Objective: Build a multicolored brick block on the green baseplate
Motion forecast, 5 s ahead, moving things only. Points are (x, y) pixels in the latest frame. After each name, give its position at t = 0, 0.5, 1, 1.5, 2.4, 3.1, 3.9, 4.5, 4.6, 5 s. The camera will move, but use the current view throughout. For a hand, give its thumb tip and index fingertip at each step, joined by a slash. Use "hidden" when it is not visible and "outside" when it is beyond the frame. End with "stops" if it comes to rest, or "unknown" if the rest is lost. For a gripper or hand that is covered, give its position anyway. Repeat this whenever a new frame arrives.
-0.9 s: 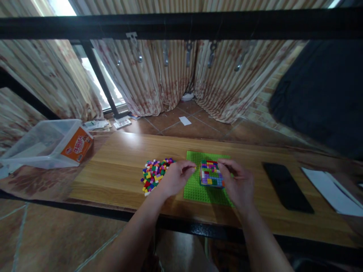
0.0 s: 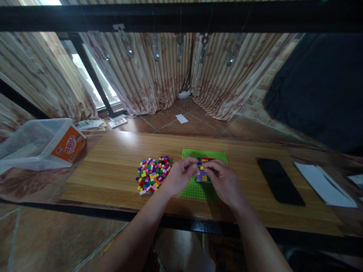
left hand: (197, 167)/(199, 165) (194, 169)/(198, 170) (197, 168)/(200, 170) (197, 167)/(199, 169) (165, 150)/(165, 150) (166, 152)/(167, 153) (179, 160)/(181, 162) (190, 169)/(193, 170) (190, 169)/(193, 170) (187, 166)/(190, 167)
right hand: (205, 168)/(201, 170) (203, 168)/(200, 168) (202, 167)/(201, 169) (202, 167)/(201, 170) (185, 178)/(182, 180) (169, 183)/(168, 183) (205, 169)/(202, 168) (204, 169)/(202, 167) (205, 169)/(204, 167) (207, 164)/(212, 157)

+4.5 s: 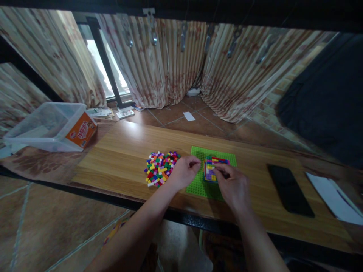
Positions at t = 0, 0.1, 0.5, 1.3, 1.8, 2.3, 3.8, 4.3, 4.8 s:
small green brick: hidden hidden hidden hidden hidden hidden (207, 163) (209, 162) (217, 166)
left hand: (200, 166)/(203, 168) (200, 166)/(203, 167) (197, 163)/(200, 164) (184, 160)/(190, 161) (186, 170)/(189, 168) (185, 168)/(186, 169) (210, 165)/(209, 161) (213, 163)/(210, 161) (206, 163)/(206, 164)
right hand: (215, 168)/(212, 166) (216, 168)/(214, 166) (218, 163)/(223, 157) (215, 162)/(220, 156) (226, 161)/(226, 157) (223, 162)/(223, 159) (210, 166)/(207, 164) (211, 167)/(208, 165) (221, 168)/(218, 168)

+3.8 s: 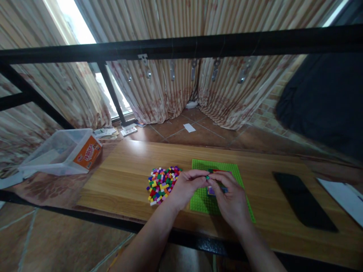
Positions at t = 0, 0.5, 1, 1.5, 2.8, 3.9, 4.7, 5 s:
small green brick: (208, 178) (209, 177) (219, 180) (218, 180) hidden hidden hidden hidden
left hand: (210, 180)/(210, 175) (213, 177)/(211, 175) (207, 178)/(207, 178) (207, 180)/(208, 179) (214, 180)/(213, 176) (209, 184)/(211, 183) (175, 170)/(182, 166) (177, 173)/(182, 171)
right hand: (211, 181)/(208, 179) (212, 182)/(210, 180) (223, 181)/(220, 181) (219, 181)/(219, 181) (215, 182)/(210, 179) (221, 181)/(223, 179) (225, 178)/(224, 178) (228, 178)/(226, 178)

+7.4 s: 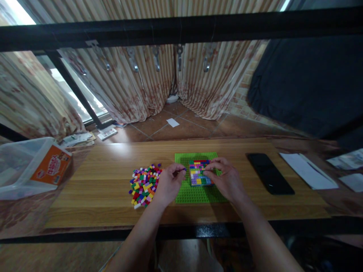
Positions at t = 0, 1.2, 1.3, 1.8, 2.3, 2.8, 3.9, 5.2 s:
small purple brick: (185, 169) (194, 171) (195, 172) (198, 174) (214, 167) (208, 171) hidden hidden
left hand: (186, 172)/(187, 173) (197, 175)/(194, 169) (198, 176)/(196, 170) (200, 177)/(199, 178) (189, 170)/(188, 173) (186, 170)/(186, 172) (191, 174)/(192, 175) (189, 171)/(189, 169)
right hand: (205, 171)/(205, 171) (199, 171)/(195, 171) (198, 172)/(195, 174) (199, 175)/(198, 176) (214, 169)/(215, 167) (207, 172)/(208, 172) (205, 172)/(211, 172) (213, 168)/(213, 170)

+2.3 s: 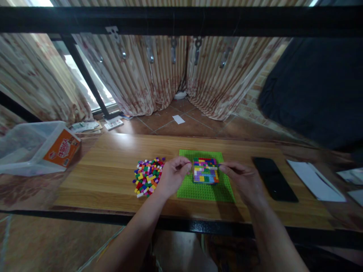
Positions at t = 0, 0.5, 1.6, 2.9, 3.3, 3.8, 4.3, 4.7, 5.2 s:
small purple brick: (218, 165) (211, 169) hidden hidden hidden hidden hidden hidden hidden
left hand: (193, 166)/(192, 168) (190, 166)/(190, 168) (195, 170)/(196, 171) (194, 167)/(194, 165) (191, 166)/(192, 164) (191, 167)/(192, 165) (181, 161)/(181, 159) (143, 148)/(143, 147) (138, 151)/(139, 150)
right hand: (219, 167)/(220, 166) (210, 170)/(211, 170) (208, 170)/(215, 171) (218, 167)/(217, 168) (213, 170)/(212, 171) (210, 170)/(215, 166) (213, 168)/(219, 165) (171, 192)/(170, 193) (152, 196)/(152, 192)

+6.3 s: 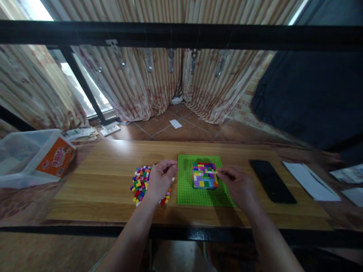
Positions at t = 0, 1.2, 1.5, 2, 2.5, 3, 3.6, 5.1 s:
left hand: (177, 167)/(178, 165) (177, 167)/(178, 166) (176, 167)/(178, 166) (169, 163)/(169, 162) (150, 158)/(149, 156) (132, 156)/(133, 154) (127, 157)/(128, 155) (148, 186)/(152, 182)
right hand: (218, 172)/(216, 172) (214, 167)/(213, 169) (213, 168)/(212, 169) (215, 168)/(214, 169) (175, 194)/(173, 192) (141, 212)/(139, 208) (143, 199)/(144, 200) (162, 194)/(161, 185)

